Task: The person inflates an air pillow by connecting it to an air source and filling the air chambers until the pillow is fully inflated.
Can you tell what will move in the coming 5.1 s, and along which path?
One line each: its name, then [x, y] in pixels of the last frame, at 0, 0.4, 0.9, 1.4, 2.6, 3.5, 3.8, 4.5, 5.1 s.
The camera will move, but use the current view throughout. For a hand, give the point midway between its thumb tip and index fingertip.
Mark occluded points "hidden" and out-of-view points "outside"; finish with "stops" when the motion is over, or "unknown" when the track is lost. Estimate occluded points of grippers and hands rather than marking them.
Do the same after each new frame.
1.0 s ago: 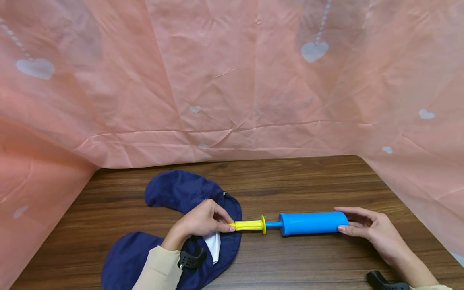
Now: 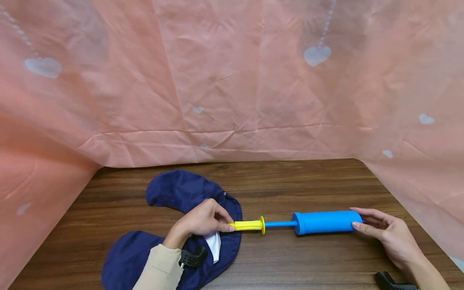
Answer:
blue and yellow hand pump: [317, 223] [293, 227] [287, 228] [316, 228] [304, 228] [306, 226] [331, 224] [325, 227] [295, 229]
right hand: [354, 216] [331, 222] [322, 224] [351, 222] [340, 224] [343, 221] [369, 217] [362, 221] [333, 226]

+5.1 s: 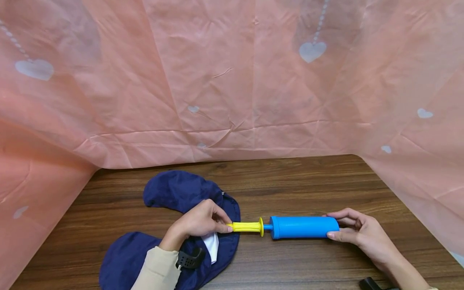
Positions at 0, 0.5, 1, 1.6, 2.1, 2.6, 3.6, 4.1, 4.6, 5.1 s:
blue and yellow hand pump: [294, 227] [285, 228] [313, 223] [335, 222] [309, 223] [284, 228] [337, 223] [318, 226] [291, 226] [284, 228]
right hand: [331, 224] [324, 224] [352, 215] [375, 214] [348, 218] [326, 225] [378, 216] [360, 221] [332, 224] [326, 223]

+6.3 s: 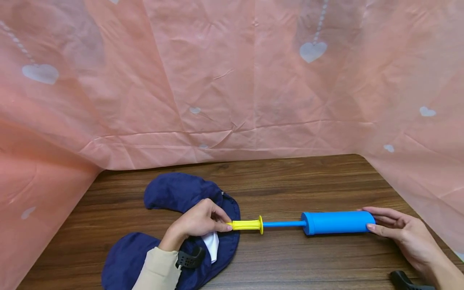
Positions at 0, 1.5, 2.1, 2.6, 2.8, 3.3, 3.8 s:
blue and yellow hand pump: [326, 223] [332, 224] [317, 226] [292, 227] [286, 228] [308, 226] [339, 224]
right hand: [369, 216] [376, 217] [359, 219] [333, 222] [329, 223] [351, 219] unknown

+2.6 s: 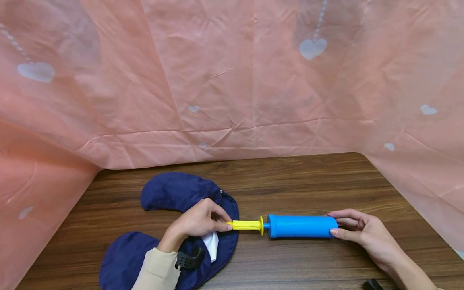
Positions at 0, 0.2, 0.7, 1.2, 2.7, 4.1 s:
blue and yellow hand pump: [291, 226] [286, 227] [308, 225] [339, 224] [299, 226] [303, 224]
right hand: [333, 221] [329, 222] [351, 218] unknown

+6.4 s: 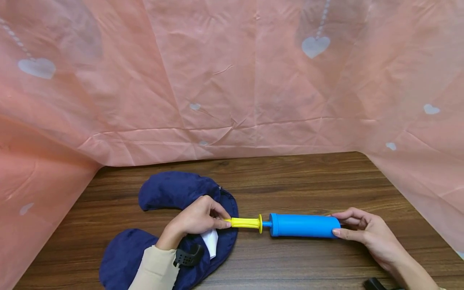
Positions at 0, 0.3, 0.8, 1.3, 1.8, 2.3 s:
blue and yellow hand pump: [294, 226] [285, 227] [310, 224] [338, 224] [322, 225] [295, 226]
right hand: [337, 224] [330, 225] [354, 220] [383, 218] [366, 219] [338, 222]

